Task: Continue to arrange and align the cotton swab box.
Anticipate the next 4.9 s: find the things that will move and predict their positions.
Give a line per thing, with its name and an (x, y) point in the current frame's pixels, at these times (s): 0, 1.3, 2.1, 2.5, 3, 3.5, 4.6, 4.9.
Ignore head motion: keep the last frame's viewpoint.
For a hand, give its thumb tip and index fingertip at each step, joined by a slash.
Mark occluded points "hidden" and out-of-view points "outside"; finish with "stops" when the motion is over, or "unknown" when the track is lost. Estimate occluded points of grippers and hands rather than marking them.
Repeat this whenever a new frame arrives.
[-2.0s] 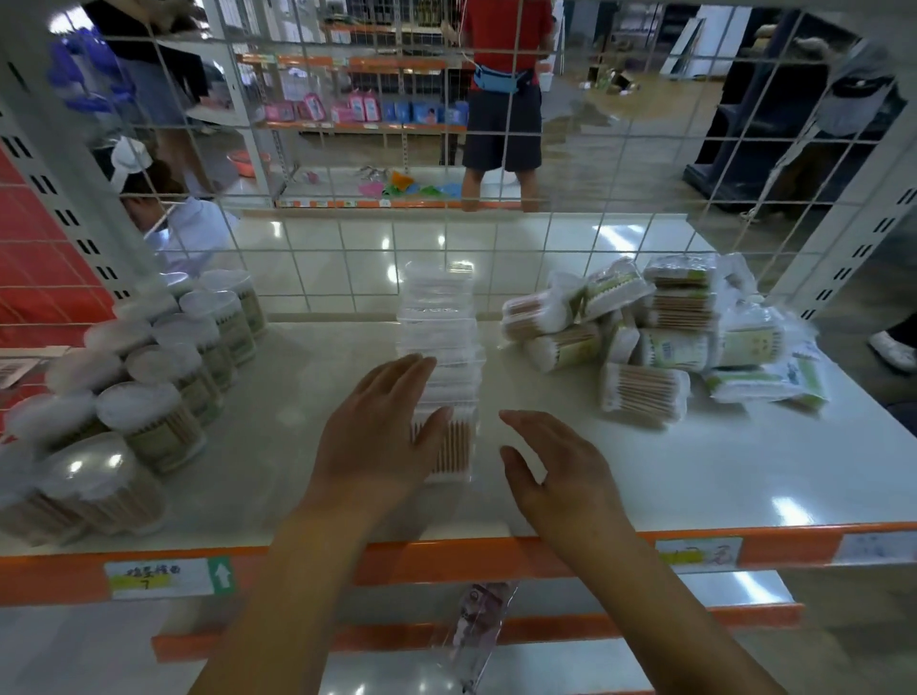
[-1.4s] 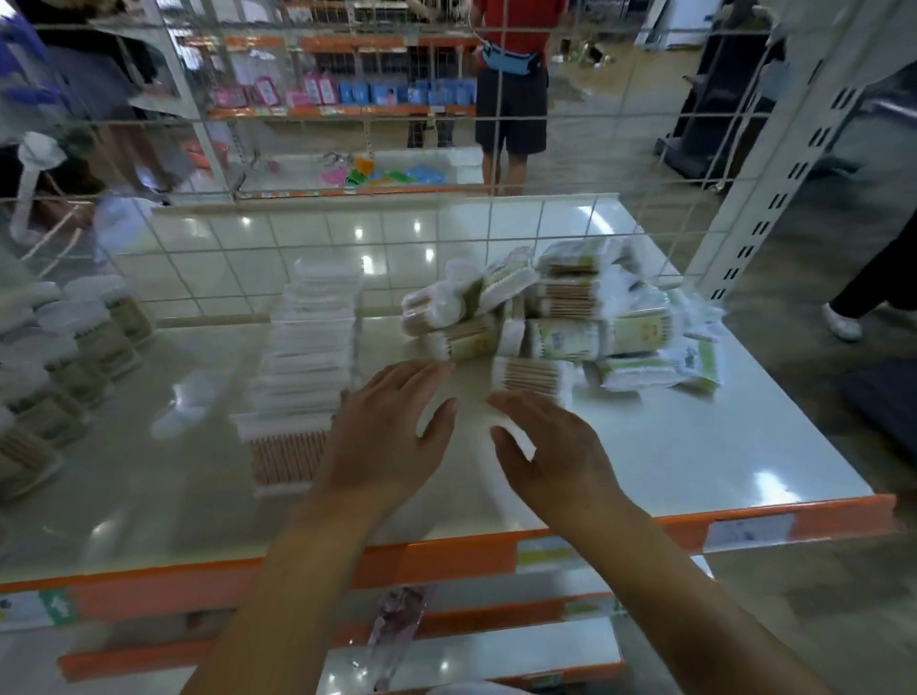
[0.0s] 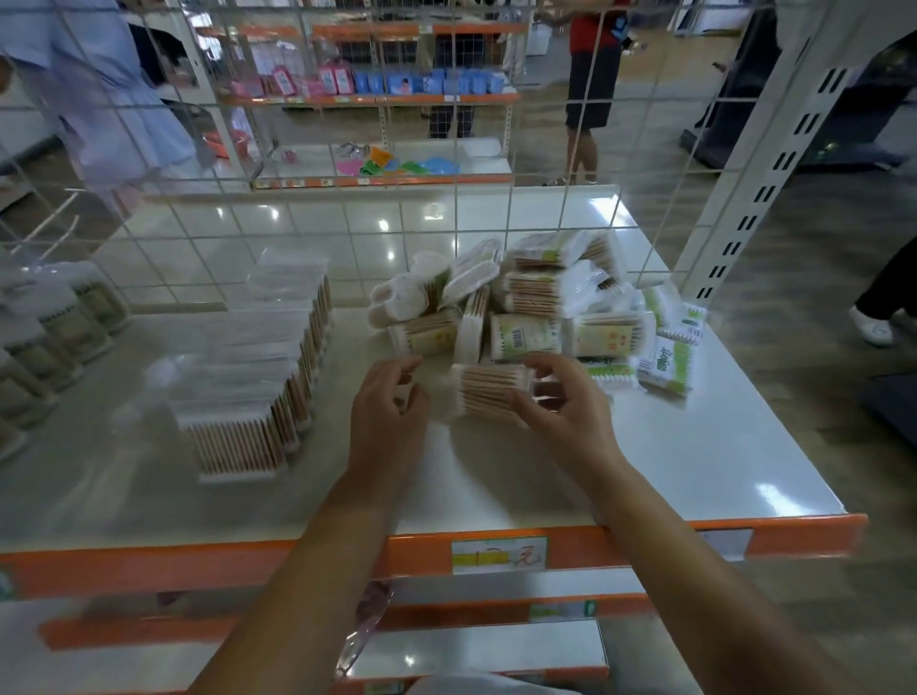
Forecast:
round clear tub of cotton swabs: (491, 390) (457, 388) (436, 383) (395, 377) (263, 351) (81, 309) (132, 295) (137, 295)
left hand: (418, 383)/(423, 354) (458, 397)/(437, 368) (479, 428)/(424, 346) (418, 432)/(381, 343) (250, 422)/(227, 320) (39, 375)/(26, 330) outside outside
right hand: (509, 393)/(519, 362) (469, 413)/(445, 387) (460, 413)/(460, 356) (400, 417)/(420, 317) (238, 401)/(268, 292) (38, 345)/(76, 249) (125, 307)/(128, 263) (126, 308)/(131, 259)

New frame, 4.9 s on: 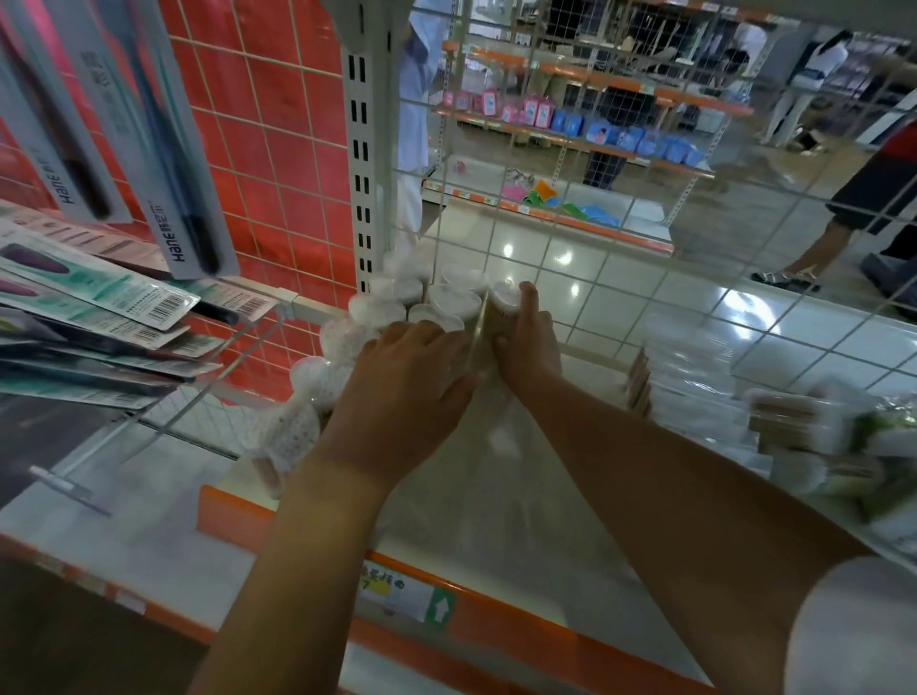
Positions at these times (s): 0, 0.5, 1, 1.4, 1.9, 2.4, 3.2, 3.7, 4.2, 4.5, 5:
left hand: (477, 370)/(460, 352) (480, 373)/(464, 351) (511, 385)/(491, 366) (619, 449)/(593, 418) outside/(909, 480) outside outside outside outside outside (906, 552)/(850, 516)
right hand: (503, 330)/(519, 283) (510, 332)/(531, 278) (520, 379)/(523, 318) (668, 468)/(673, 396) outside outside outside outside outside outside outside

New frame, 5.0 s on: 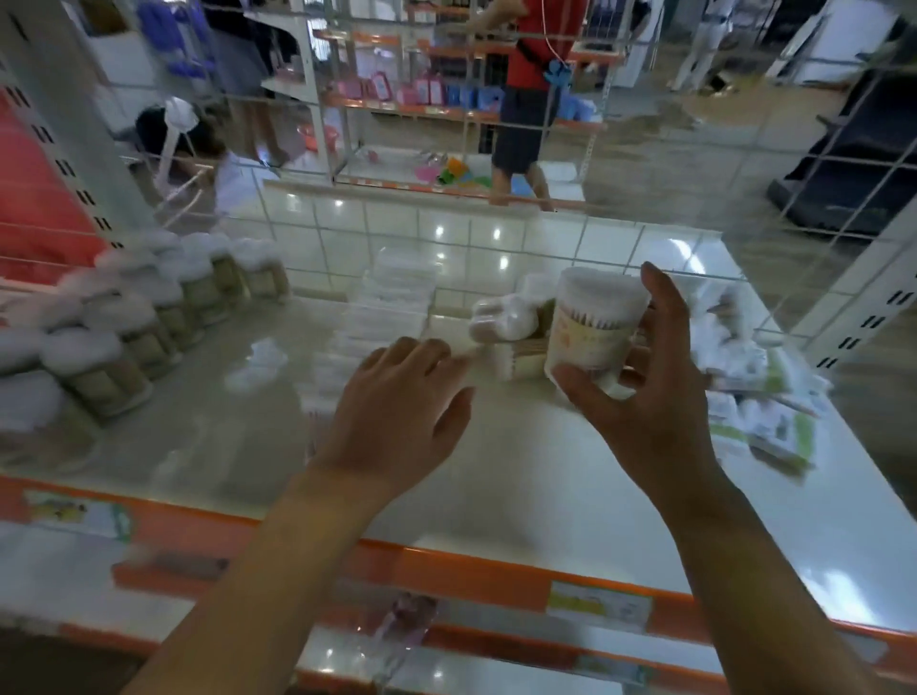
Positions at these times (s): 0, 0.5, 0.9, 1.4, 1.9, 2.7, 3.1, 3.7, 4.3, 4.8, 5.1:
round clear tub of cotton swabs: (593, 330) (299, 298) (185, 339) (210, 321) (242, 297) stops
left hand: (464, 389)/(456, 375) (227, 352)/(239, 343) (117, 357)/(136, 357) (72, 378)/(93, 392) (58, 407)/(69, 420) (63, 417)/(90, 426) (90, 377)/(116, 379) (270, 355)/(280, 343) (493, 390)/(486, 381) (591, 366)/(588, 354) (612, 313)/(609, 294)
right hand: (552, 371)/(631, 263) (297, 339)/(337, 230) (169, 380)/(231, 301) (199, 348)/(245, 317) (238, 325)/(277, 318) (244, 325)/(288, 324) (213, 377)/(249, 348) (286, 366)/(309, 326) (517, 416)/(525, 382) (650, 388)/(647, 363) (697, 300)/(689, 278)

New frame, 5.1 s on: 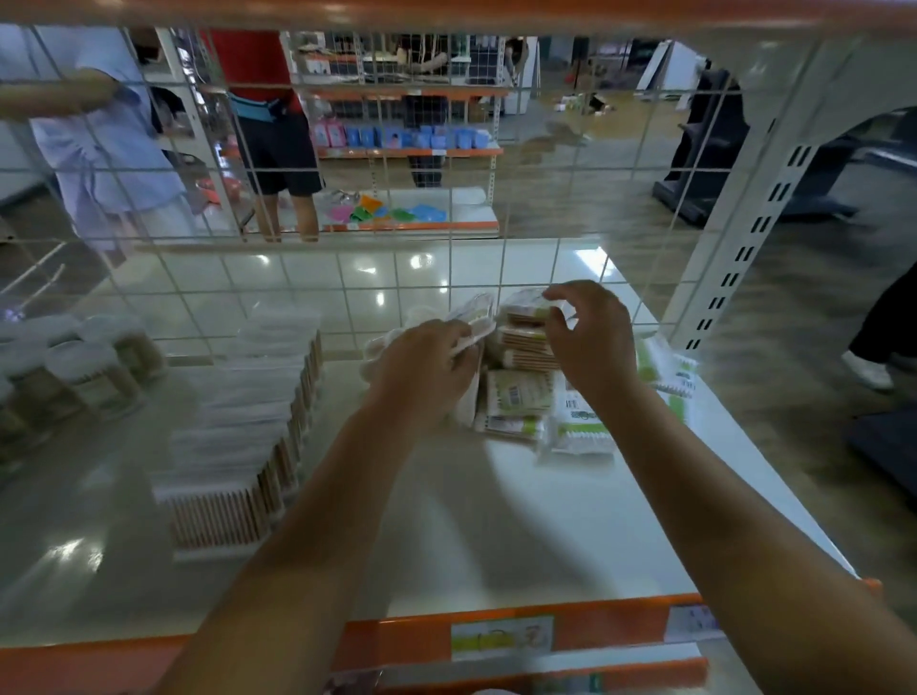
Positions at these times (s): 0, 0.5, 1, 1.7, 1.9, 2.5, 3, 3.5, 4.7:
flat green-labelled bag of cotton swabs: (530, 305) (534, 304) (533, 304) (540, 300) (548, 355) (511, 390) (477, 394) (486, 404) (207, 511)
left hand: (474, 336)/(473, 318) (481, 339)/(480, 325) (472, 356)/(468, 352) (469, 380)/(472, 372) (482, 382)/(480, 362) (508, 414)/(513, 387) (468, 405)/(475, 379) (473, 469)/(475, 414) (191, 528)/(168, 501)
right hand: (554, 311)/(545, 291) (535, 295)/(571, 290) (537, 298)/(565, 277) (569, 293)/(600, 259) (557, 315)/(589, 281) (538, 350)/(554, 331) (523, 391)/(526, 378) (460, 405)/(456, 364) (184, 481)/(206, 451)

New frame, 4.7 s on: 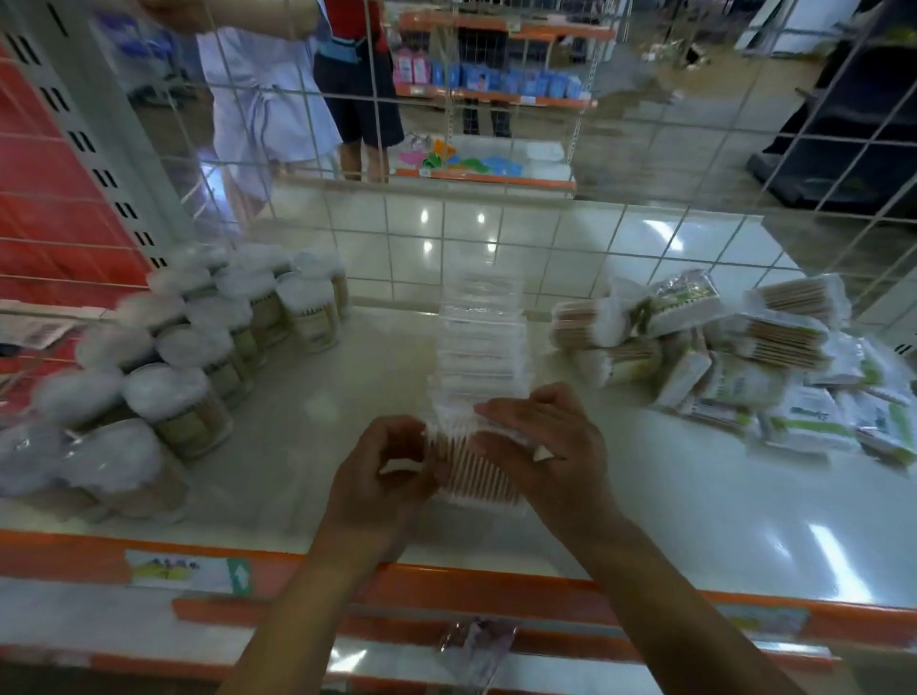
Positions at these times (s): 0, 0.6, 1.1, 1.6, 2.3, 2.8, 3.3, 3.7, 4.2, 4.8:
flat green-labelled bag of cotton swabs: (477, 459) (476, 465) (474, 474) stops
flat green-labelled bag of cotton swabs: (810, 418) (810, 418) (810, 418) (810, 418) (810, 418) (810, 418) (810, 418) (816, 409) (905, 422) outside
left hand: (451, 471)/(427, 442) (455, 486)/(439, 443) (451, 488)/(444, 437) (451, 434)/(420, 364) (704, 438)/(683, 375) (822, 467)/(793, 426) (803, 463)/(769, 441) (811, 474)/(776, 448) (840, 455)/(826, 418) outside
right hand: (474, 430)/(478, 402) (470, 436)/(477, 412) (465, 448)/(467, 423) (492, 433)/(489, 402) (708, 425)/(685, 393) (861, 442)/(833, 423) (843, 410)/(826, 408) (817, 410)/(827, 383) (903, 410)/outside outside

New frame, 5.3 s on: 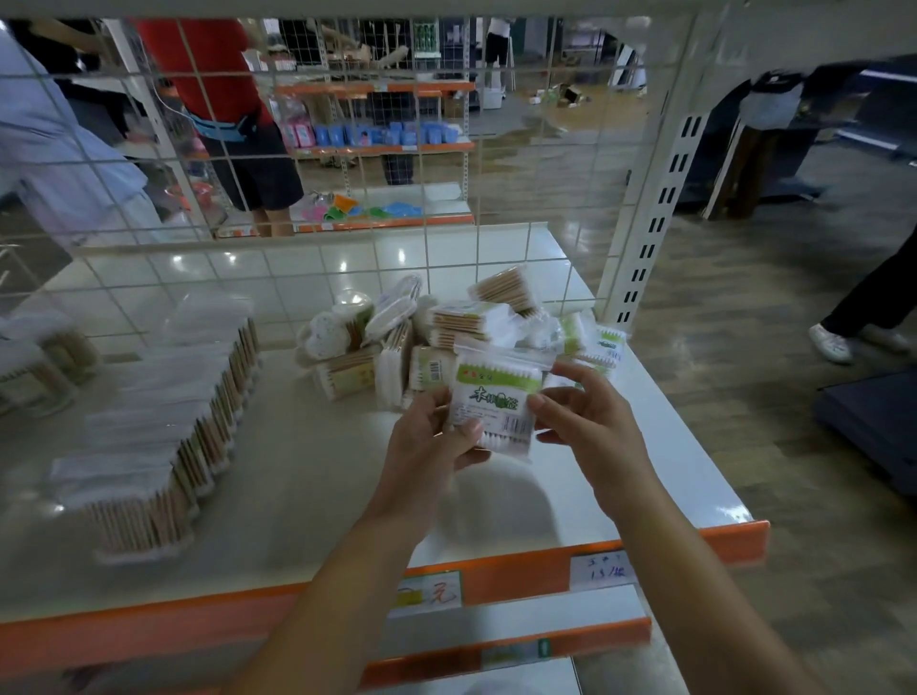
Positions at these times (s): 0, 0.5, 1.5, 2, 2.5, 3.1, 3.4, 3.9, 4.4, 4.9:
flat green-labelled bag of cotton swabs: (494, 400) (489, 402) (373, 419) (136, 472) (91, 511) (116, 537) (106, 540) (114, 555) stops
left hand: (476, 422)/(479, 397) (499, 449)/(481, 399) (295, 444)/(290, 400) (49, 483)/(49, 442) (80, 517)/(74, 507) (101, 543)/(114, 507) (97, 548)/(114, 512) (24, 489)/(53, 435) (134, 441)/(164, 409) (385, 462)/(389, 430)
right hand: (528, 399)/(540, 365) (525, 401)/(528, 395) (392, 428)/(392, 385) (176, 474)/(166, 435) (137, 504)/(147, 475) (158, 533)/(157, 521) (151, 531)/(140, 543) (125, 502)/(194, 432) (239, 474)/(255, 435) (449, 460)/(449, 436)

